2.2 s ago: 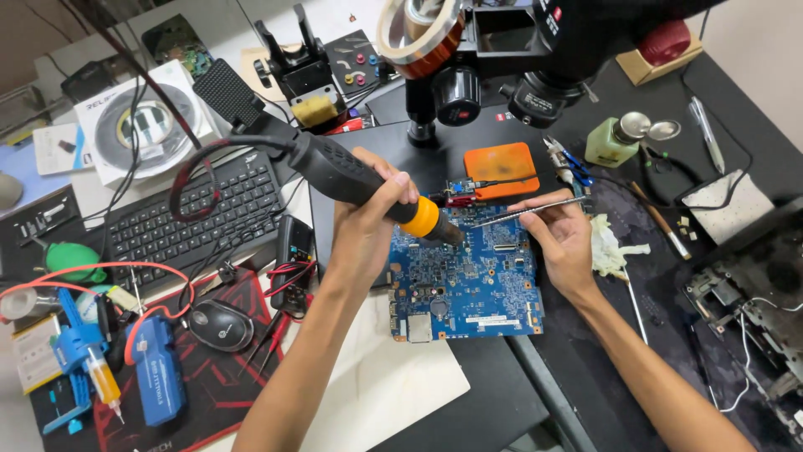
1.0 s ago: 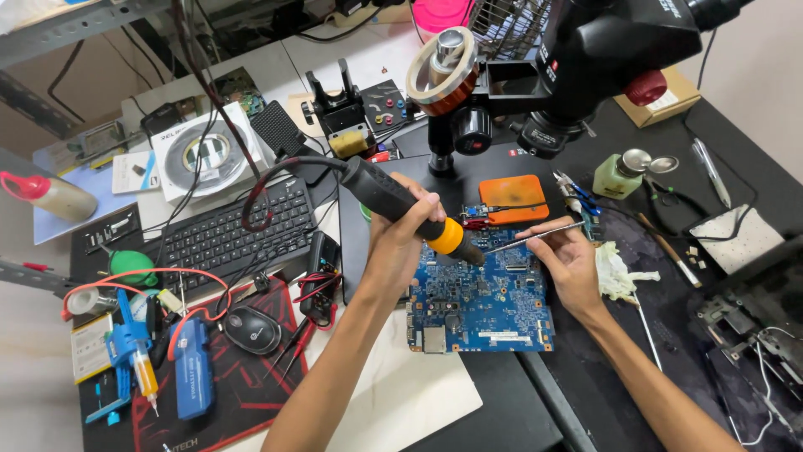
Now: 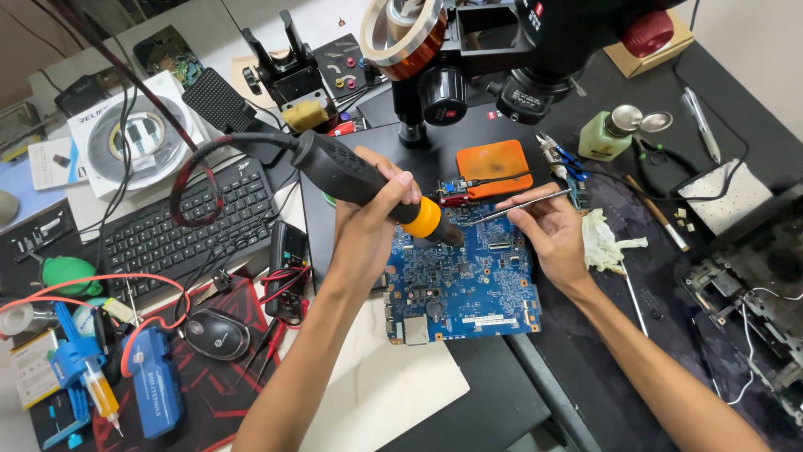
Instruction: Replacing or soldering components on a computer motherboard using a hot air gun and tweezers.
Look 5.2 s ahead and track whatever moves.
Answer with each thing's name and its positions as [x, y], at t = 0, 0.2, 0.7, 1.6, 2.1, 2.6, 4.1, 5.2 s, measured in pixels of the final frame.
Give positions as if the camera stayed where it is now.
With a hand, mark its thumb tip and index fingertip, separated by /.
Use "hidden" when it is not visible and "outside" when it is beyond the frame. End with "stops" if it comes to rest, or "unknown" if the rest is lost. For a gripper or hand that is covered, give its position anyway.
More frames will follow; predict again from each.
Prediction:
black hot air gun with orange collar: [366, 187] [365, 184] [364, 181] [350, 175] [346, 169] [348, 178] stops
left hand: [407, 181]/[387, 179] [406, 179]/[385, 177] [405, 176]/[385, 173] [392, 169]/[372, 171] [391, 166]/[370, 168] [388, 169]/[367, 168] [394, 176]/[374, 171] [396, 175]/[377, 170]
right hand: [513, 215]/[516, 202] [512, 214]/[516, 202] [511, 214]/[515, 201] [510, 217]/[516, 205] [501, 229]/[508, 216] [503, 225]/[510, 210] [511, 223]/[516, 210] [511, 222]/[517, 210]

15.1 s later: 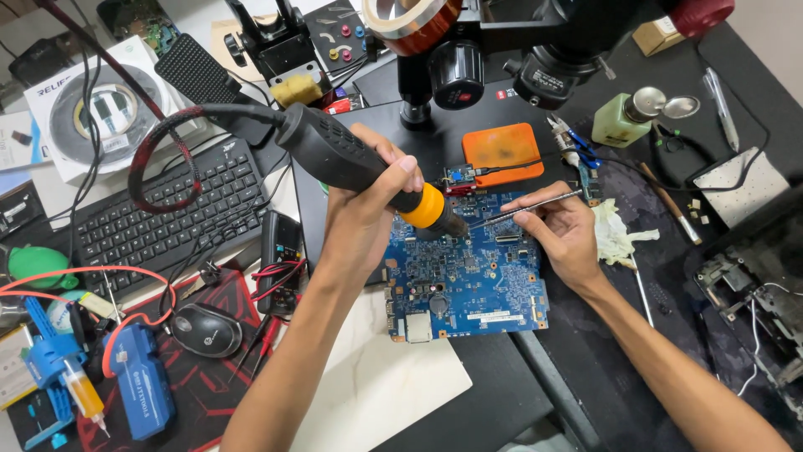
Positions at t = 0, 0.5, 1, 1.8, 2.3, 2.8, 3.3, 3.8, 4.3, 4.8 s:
black hot air gun with orange collar: [361, 167] [357, 170] [342, 162] [342, 161] [347, 164] [355, 168] [359, 171] [362, 171] stops
right hand: [520, 217]/[525, 203] [519, 216]/[527, 203] [515, 222]/[523, 209] [508, 228]/[516, 214] stops

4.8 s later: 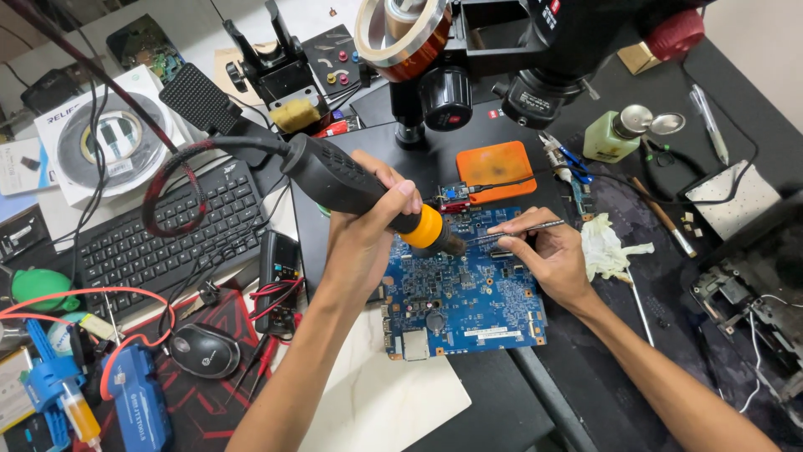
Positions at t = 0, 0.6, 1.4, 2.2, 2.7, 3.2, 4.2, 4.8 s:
black hot air gun with orange collar: [364, 191] [363, 191] [364, 192] [358, 190] [354, 189] [354, 188] [348, 185] [347, 187]

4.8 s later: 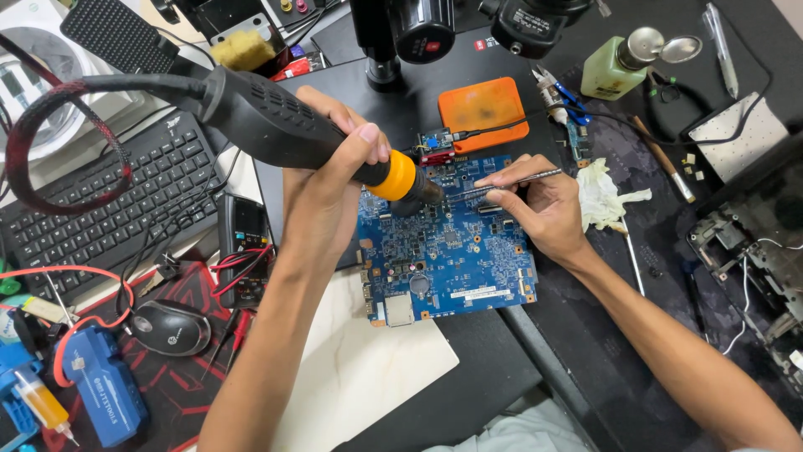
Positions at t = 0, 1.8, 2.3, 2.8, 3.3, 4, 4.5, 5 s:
black hot air gun with orange collar: [309, 136] hidden hidden outside outside outside outside outside
metal tweezers: [506, 185] [500, 209] [521, 167] hidden hidden hidden hidden hidden
small blue and red circuit module: [437, 147] [437, 147] [437, 147] [437, 147] [434, 128] [428, 138] [430, 149] [430, 149]
right hand: [492, 197]/[500, 184] [477, 226]/[482, 201] [510, 177]/[520, 157] [438, 170]/[449, 122] [429, 151]/[433, 103] [431, 158]/[427, 111] [438, 171]/[443, 110] [501, 192]/[469, 165]

